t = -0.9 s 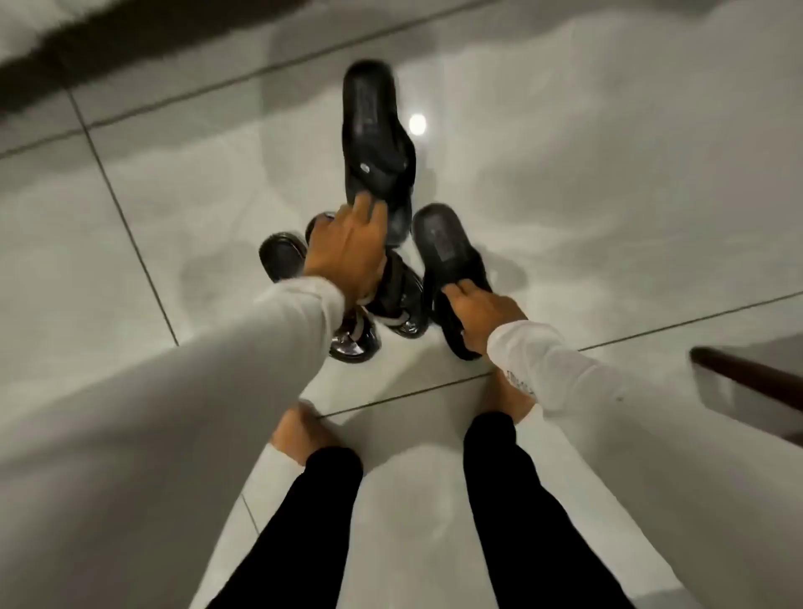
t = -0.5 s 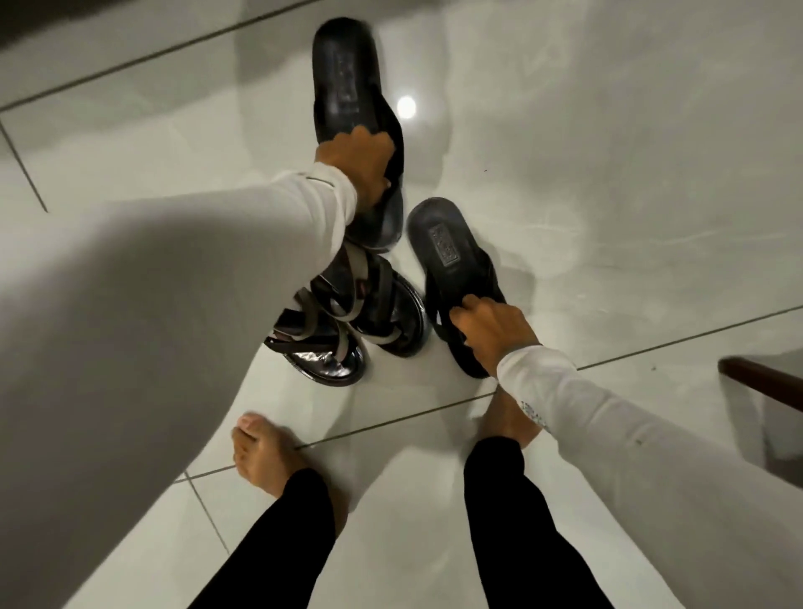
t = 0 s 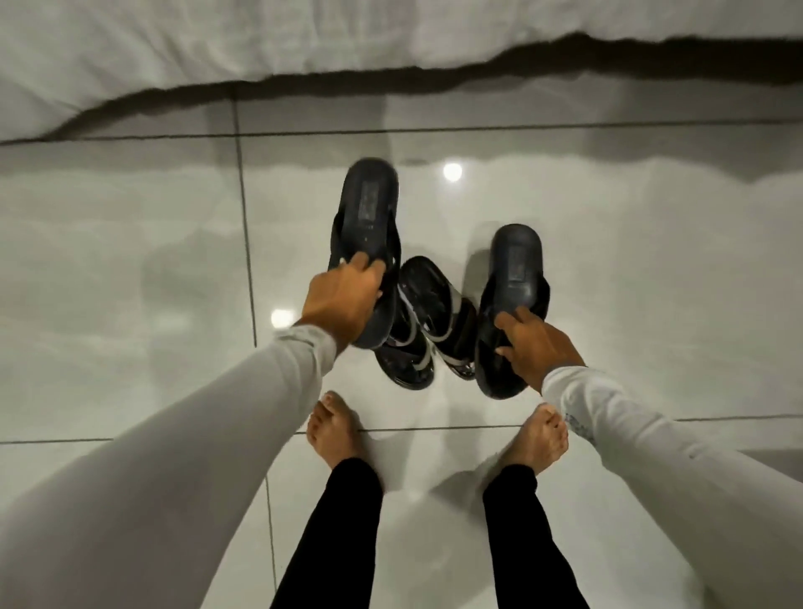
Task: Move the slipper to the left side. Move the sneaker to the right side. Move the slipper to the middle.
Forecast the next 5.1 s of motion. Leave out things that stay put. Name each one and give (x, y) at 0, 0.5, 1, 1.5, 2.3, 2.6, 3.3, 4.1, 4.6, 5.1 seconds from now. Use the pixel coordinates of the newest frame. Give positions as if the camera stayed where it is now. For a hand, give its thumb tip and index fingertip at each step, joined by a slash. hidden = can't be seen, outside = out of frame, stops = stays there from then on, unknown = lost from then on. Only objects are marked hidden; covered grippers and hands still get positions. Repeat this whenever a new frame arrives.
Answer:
black flip-flop: (366, 249) (250, 310) stops
black flip-flop: (513, 309) (320, 304) (307, 310) stops
glossy black sandal with grey straps: (401, 339) (401, 339) (401, 339) (423, 322) (562, 303) (554, 305) (612, 228) (619, 215) (619, 215) hidden
glossy black sandal with grey straps: (442, 316) (442, 316) (442, 316) (469, 322) (598, 304) (593, 306) (654, 230) (671, 213) (671, 213) hidden
left hand: (379, 288)/(377, 268) (253, 338)/(250, 322) (333, 361)/(338, 341) (439, 347)/(439, 335) (577, 326)/(573, 303) (547, 336)/(547, 284) (612, 249)/(620, 183) (595, 287)/(585, 221) (322, 372)/(286, 320) (255, 347)/(236, 318)
right hand: (502, 348)/(499, 324) (304, 342)/(300, 321) (424, 361)/(411, 334) (493, 346)/(483, 337) (628, 337)/(611, 302) (606, 344)/(614, 277) (664, 253)/(665, 188) (657, 273)/(672, 206) (398, 354)/(396, 296) (271, 363)/(302, 323)

